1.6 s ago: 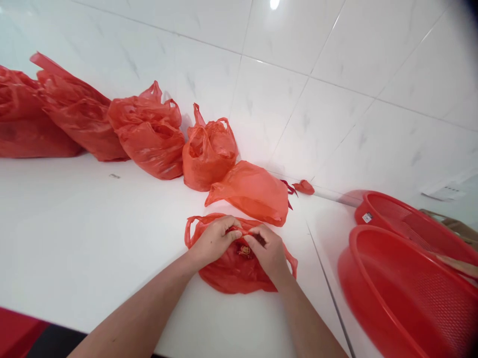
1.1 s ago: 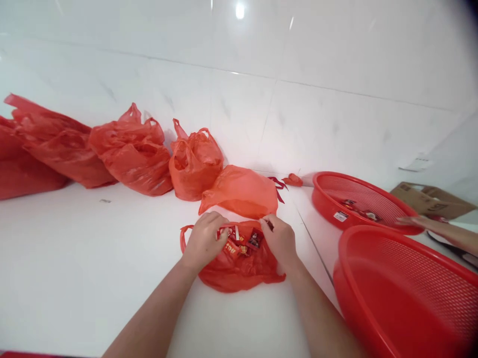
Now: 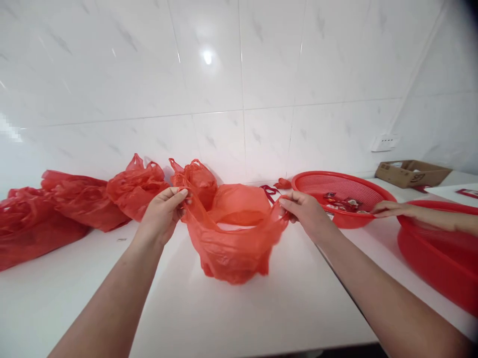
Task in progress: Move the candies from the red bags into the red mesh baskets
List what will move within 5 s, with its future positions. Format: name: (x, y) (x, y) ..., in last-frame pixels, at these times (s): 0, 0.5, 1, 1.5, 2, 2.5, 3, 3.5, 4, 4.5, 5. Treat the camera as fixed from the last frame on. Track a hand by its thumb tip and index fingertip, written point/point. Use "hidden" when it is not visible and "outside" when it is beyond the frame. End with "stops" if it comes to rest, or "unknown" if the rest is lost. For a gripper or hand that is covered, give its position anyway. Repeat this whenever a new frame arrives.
red plastic bag: (235, 249) (237, 252) (247, 248) (251, 248) (249, 263) (244, 264) (245, 269) (247, 272) stops
left hand: (186, 190)/(183, 194) (175, 240)/(172, 222) unknown
right hand: (286, 197)/(287, 203) (300, 234)/(296, 213) (283, 232)/(285, 222) (284, 209)/(278, 206) (252, 219)/(260, 231) (248, 228)/(238, 238) (238, 235)/(243, 248) (239, 235)/(243, 249) (245, 230)/(234, 236) (239, 246)/(238, 239) (246, 242)/(241, 240)

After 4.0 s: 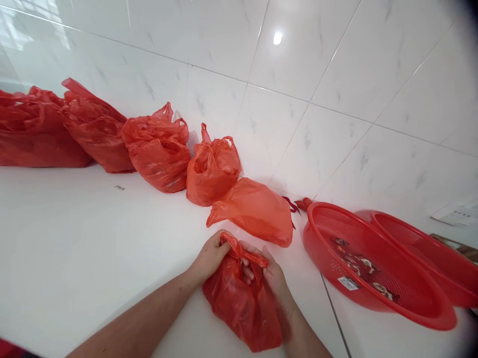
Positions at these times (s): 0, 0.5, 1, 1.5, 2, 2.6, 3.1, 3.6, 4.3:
red plastic bag: (242, 298) (240, 296) (239, 300) (248, 295) (256, 292) (268, 294) (170, 226) (123, 212) (123, 212)
red plastic bag: (254, 211) (254, 211) (254, 211) (254, 211) (254, 211) (254, 211) (254, 211) (254, 211) (273, 206)
left hand: (236, 244)/(237, 242) (233, 244)/(240, 241) (244, 261)/(248, 265) (243, 250)/(252, 255) outside (258, 313)/(275, 281) (147, 236)/(174, 211) (210, 238)/(216, 216) (237, 223)/(235, 225)
right hand: (262, 247)/(243, 245) (244, 260)/(244, 249) (252, 258)/(246, 250) (268, 247)/(261, 243) (272, 248)/(264, 244) (270, 247)/(269, 241) (268, 247)/(264, 243) (276, 246)/(278, 232) (283, 242)/(296, 227)

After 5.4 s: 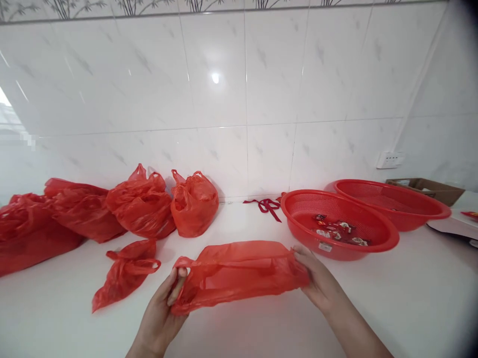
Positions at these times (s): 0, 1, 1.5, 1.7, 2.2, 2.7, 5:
red plastic bag: (240, 273) (252, 271) (251, 285) (256, 298) (256, 278) (253, 271) hidden
handful of wrapped candies: (332, 229) (332, 229) (332, 229) (332, 229) (332, 229) (332, 229) (331, 255)
left hand: (181, 270)/(182, 275) (195, 270)/(193, 255) (226, 278)/(238, 260) unknown
right hand: (293, 253)/(296, 251) (268, 261)/(272, 263) (265, 279)/(264, 280) (273, 297)/(262, 277) (260, 251)/(260, 246) (257, 253)/(257, 246) (353, 288)/(327, 246)

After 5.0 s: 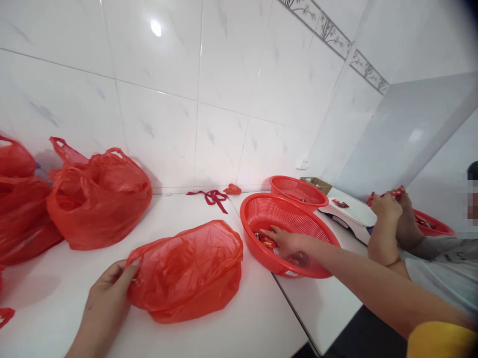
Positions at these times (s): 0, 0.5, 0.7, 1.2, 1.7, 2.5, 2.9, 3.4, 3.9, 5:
red plastic bag: hidden (190, 276) (189, 278) (181, 287) (183, 284) (187, 276) (188, 275) (183, 283) (184, 285) (187, 305)
handful of wrapped candies: (267, 240) (272, 227) (275, 221) (177, 274) (177, 279) (156, 287) stops
red and white candy packet: hidden hidden hidden hidden (162, 303) (180, 248) (219, 234) (152, 314) stops

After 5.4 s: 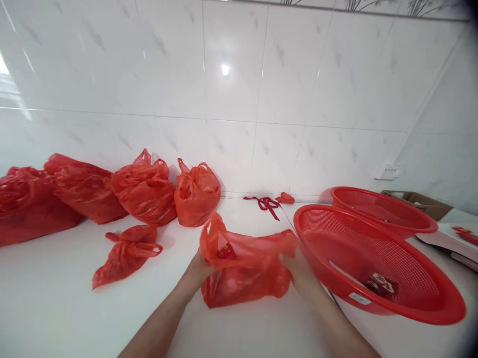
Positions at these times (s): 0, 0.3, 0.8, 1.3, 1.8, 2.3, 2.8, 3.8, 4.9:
red plastic bag: (245, 266) (242, 233) (240, 254) (241, 260) (244, 272) (247, 269) (243, 269) (250, 266) (225, 263)
right hand: (276, 254)/(273, 238) (284, 220)/(277, 220) (249, 230)/(257, 240) (255, 227)/(259, 241) (240, 255)/(234, 239) (245, 239)/(244, 248) (247, 242)/(241, 237) (261, 235)/(261, 233) (267, 232)/(265, 233)

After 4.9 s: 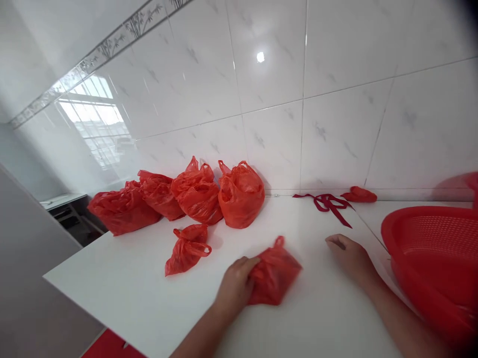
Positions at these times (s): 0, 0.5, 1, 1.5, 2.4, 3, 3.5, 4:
red plastic bag: (273, 275) (197, 254) stops
left hand: (244, 280)/(262, 261) (231, 279)/(233, 262) (266, 258)/(261, 243) (312, 258)/(303, 241) (307, 262)/(305, 248) (290, 253)/(296, 251) stops
right hand: (329, 243)/(326, 243) (330, 244)/(326, 245) (329, 244)/(321, 241) (371, 291)/(378, 263) outside (348, 325)/(333, 284) (235, 181)/(231, 168) (234, 184)/(238, 181)

